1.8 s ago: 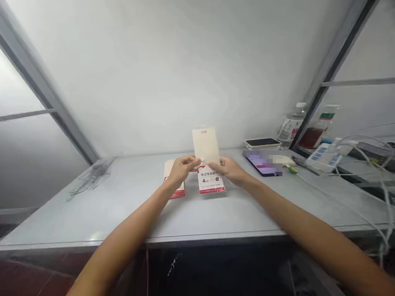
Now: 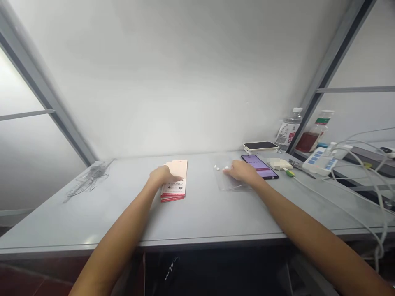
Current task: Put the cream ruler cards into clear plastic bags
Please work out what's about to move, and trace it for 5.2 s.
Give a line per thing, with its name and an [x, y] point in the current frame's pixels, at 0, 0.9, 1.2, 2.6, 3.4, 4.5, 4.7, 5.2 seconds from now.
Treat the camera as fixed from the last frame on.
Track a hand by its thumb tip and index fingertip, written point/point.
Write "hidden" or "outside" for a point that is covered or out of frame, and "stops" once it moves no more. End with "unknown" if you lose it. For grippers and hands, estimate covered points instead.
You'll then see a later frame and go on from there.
cream ruler card with red and white label: [175, 177] [171, 175] [169, 176] [182, 151] [186, 145] [178, 144] [170, 139] [176, 142]
clear plastic bag with snap: [230, 174] [230, 174] [230, 174] [206, 155] [212, 154] [210, 163] [211, 164] [213, 160]
left hand: [182, 180]/[171, 178] [178, 178]/[166, 176] [175, 177]/[164, 174] [182, 151]/[179, 149] [194, 157]/[193, 157] [187, 153]/[187, 153] [182, 151]/[182, 149] [187, 154]/[188, 154]
right hand: [225, 171]/[233, 173] [226, 171]/[233, 173] [226, 172]/[233, 173] [208, 158]/[203, 156] [207, 162]/[206, 159] [206, 163]/[203, 165] [208, 161]/[204, 162] [208, 160]/[204, 158]

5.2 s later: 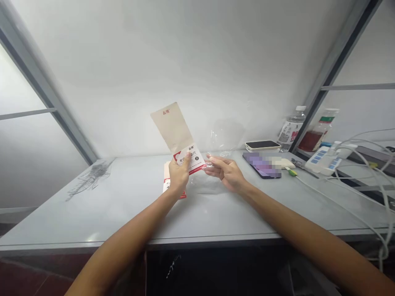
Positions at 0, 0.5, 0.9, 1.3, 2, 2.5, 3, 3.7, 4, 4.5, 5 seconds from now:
cream ruler card with red and white label: [180, 141] [198, 151] [202, 158] [198, 171] [197, 174] [197, 176] [200, 177] [200, 180] [206, 170] [206, 167] [207, 167]
clear plastic bag with snap: [217, 160] [220, 157] [221, 158] [214, 164] [214, 168] [214, 169] [214, 172] [211, 178] [212, 171] [208, 168] [209, 168]
left hand: [191, 153]/[191, 153] [205, 162]/[205, 164] [208, 171]/[207, 174] [195, 155]/[200, 157] [198, 158]/[199, 162] [198, 159]/[199, 162] [200, 162]/[202, 162] [197, 157]/[195, 154] [202, 162]/[204, 165] [199, 162]/[189, 171] [198, 165]/[193, 173]
right hand: [211, 159]/[207, 157] [211, 158]/[207, 159] [214, 158]/[211, 161] [208, 167]/[204, 160] [209, 169]/[207, 153] [208, 170]/[208, 152] [210, 164]/[205, 158] [206, 168]/[200, 170] [212, 160]/[209, 163] [208, 166]/[204, 164] [207, 167]/[206, 161]

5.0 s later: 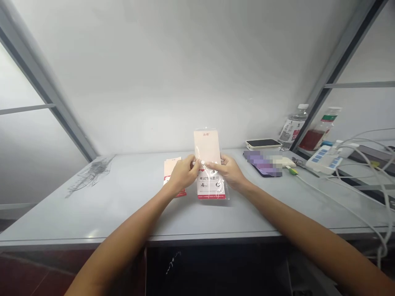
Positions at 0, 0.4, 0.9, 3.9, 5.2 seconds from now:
cream ruler card with red and white label: [209, 164] [210, 165] [211, 167] [210, 185] [210, 185]
clear plastic bag with snap: [210, 165] [211, 165] [212, 167] [210, 185] [210, 185]
cream ruler card with red and white label: [172, 174] [172, 174] [172, 174] [177, 168] [194, 143]
clear plastic bag with snap: hidden hidden hidden [240, 173] [220, 155]
left hand: [199, 162]/[194, 170] [202, 162]/[197, 170] [207, 161]/[200, 165] [181, 173]/[173, 166] [199, 154]/[197, 159]
right hand: [209, 164]/[207, 158] [207, 167]/[204, 164] [210, 166]/[205, 163] [232, 163]/[238, 165] [215, 162]/[214, 154]

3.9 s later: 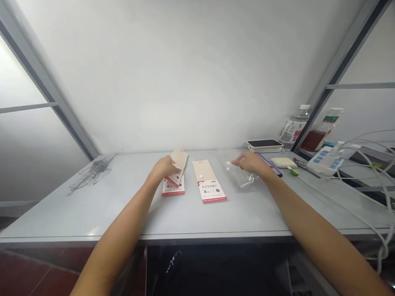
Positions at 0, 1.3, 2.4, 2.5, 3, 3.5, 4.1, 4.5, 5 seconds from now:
cream ruler card with red and white label: [177, 167] [194, 142] [178, 134] [181, 136] [185, 141] [195, 145] [203, 157] [201, 172] [200, 175]
clear plastic bag with snap: [240, 173] [219, 154] [213, 162] [215, 163] [215, 160] [215, 160] [227, 156] [219, 162] [216, 168]
left hand: [181, 172]/[173, 165] [198, 153]/[197, 158] [189, 146]/[188, 156] [190, 147]/[189, 155] [191, 149]/[192, 156] [198, 154]/[199, 160] [207, 166]/[205, 173] [201, 158]/[205, 160] [199, 155]/[200, 159]
right hand: [232, 163]/[238, 165] [214, 161]/[214, 153] [209, 166]/[209, 156] [209, 165]/[210, 156] [210, 163]/[210, 155] [207, 163]/[208, 157] [218, 153]/[219, 147] [210, 163]/[210, 158] [209, 161]/[207, 153]

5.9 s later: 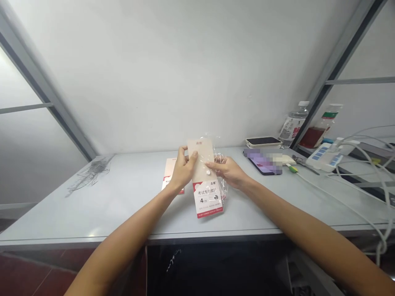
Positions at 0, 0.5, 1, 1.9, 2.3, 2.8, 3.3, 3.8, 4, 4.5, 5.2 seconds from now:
cream ruler card with red and white label: [204, 177] [210, 164] [211, 163] [213, 162] [213, 165] [215, 165] [212, 166] [211, 166] [212, 166] [212, 167] [212, 163]
clear plastic bag with snap: [213, 171] [217, 165] [214, 162] [214, 162] [213, 164] [215, 165] [213, 166] [212, 166] [213, 166] [213, 167] [213, 163]
left hand: [197, 152]/[194, 146] [205, 159]/[203, 165] [207, 164]/[199, 167] [207, 161]/[203, 166] [209, 163]/[202, 167] [201, 155]/[206, 164] [207, 161]/[205, 170] [208, 163]/[204, 172] [207, 161]/[206, 173] [207, 161]/[205, 174] [206, 161]/[206, 167]
right hand: [208, 163]/[204, 162] [214, 159]/[210, 157] [213, 162]/[210, 162] [211, 162]/[208, 166] [210, 162]/[207, 166] [212, 160]/[211, 166] [210, 164]/[207, 167] [210, 163]/[209, 169] [210, 164]/[209, 168] [210, 164]/[209, 169] [211, 162]/[208, 165]

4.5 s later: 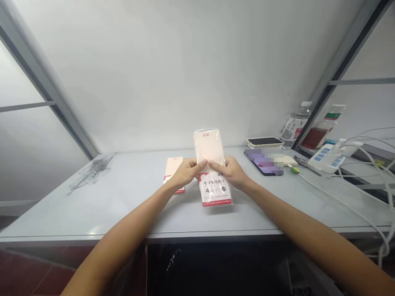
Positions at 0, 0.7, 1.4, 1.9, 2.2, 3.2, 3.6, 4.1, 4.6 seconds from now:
cream ruler card with red and white label: [212, 167] [212, 163] [212, 165] [211, 167] [210, 168] [204, 184] [206, 184] stops
clear plastic bag with snap: [213, 167] [213, 163] [213, 165] [212, 167] [211, 168] [204, 184] [206, 184] stops
left hand: [207, 161]/[205, 174] [206, 160]/[206, 166] [205, 160]/[204, 167] [206, 162]/[203, 169] [206, 163]/[203, 169] [201, 179]/[187, 181] [201, 172]/[190, 179] unknown
right hand: [210, 163]/[209, 169] [211, 161]/[208, 164] [209, 164]/[205, 162] [209, 163]/[206, 166] [208, 163]/[205, 167] [206, 177]/[211, 179] [208, 176]/[213, 177] [220, 171]/[223, 172] [225, 175]/[238, 175]

